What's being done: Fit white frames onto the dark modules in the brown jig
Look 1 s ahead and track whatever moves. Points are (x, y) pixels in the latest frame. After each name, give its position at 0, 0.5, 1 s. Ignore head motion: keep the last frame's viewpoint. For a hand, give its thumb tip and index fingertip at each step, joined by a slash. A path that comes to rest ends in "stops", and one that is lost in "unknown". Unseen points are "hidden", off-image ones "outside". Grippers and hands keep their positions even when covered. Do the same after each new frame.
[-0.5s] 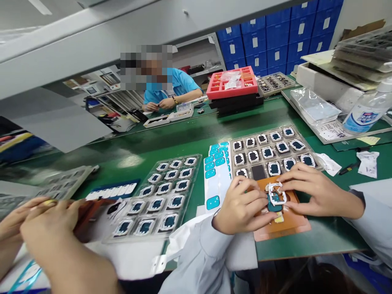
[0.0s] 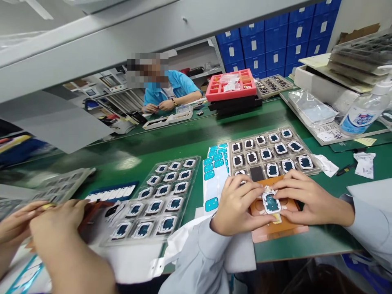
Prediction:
dark teal module: (271, 203) (271, 203) (272, 195)
left hand: (279, 220)/(267, 192) (277, 222)/(269, 194) (276, 211)/(269, 184)
right hand: (281, 207)/(275, 202) (281, 210)/(274, 204) (281, 198)/(276, 191)

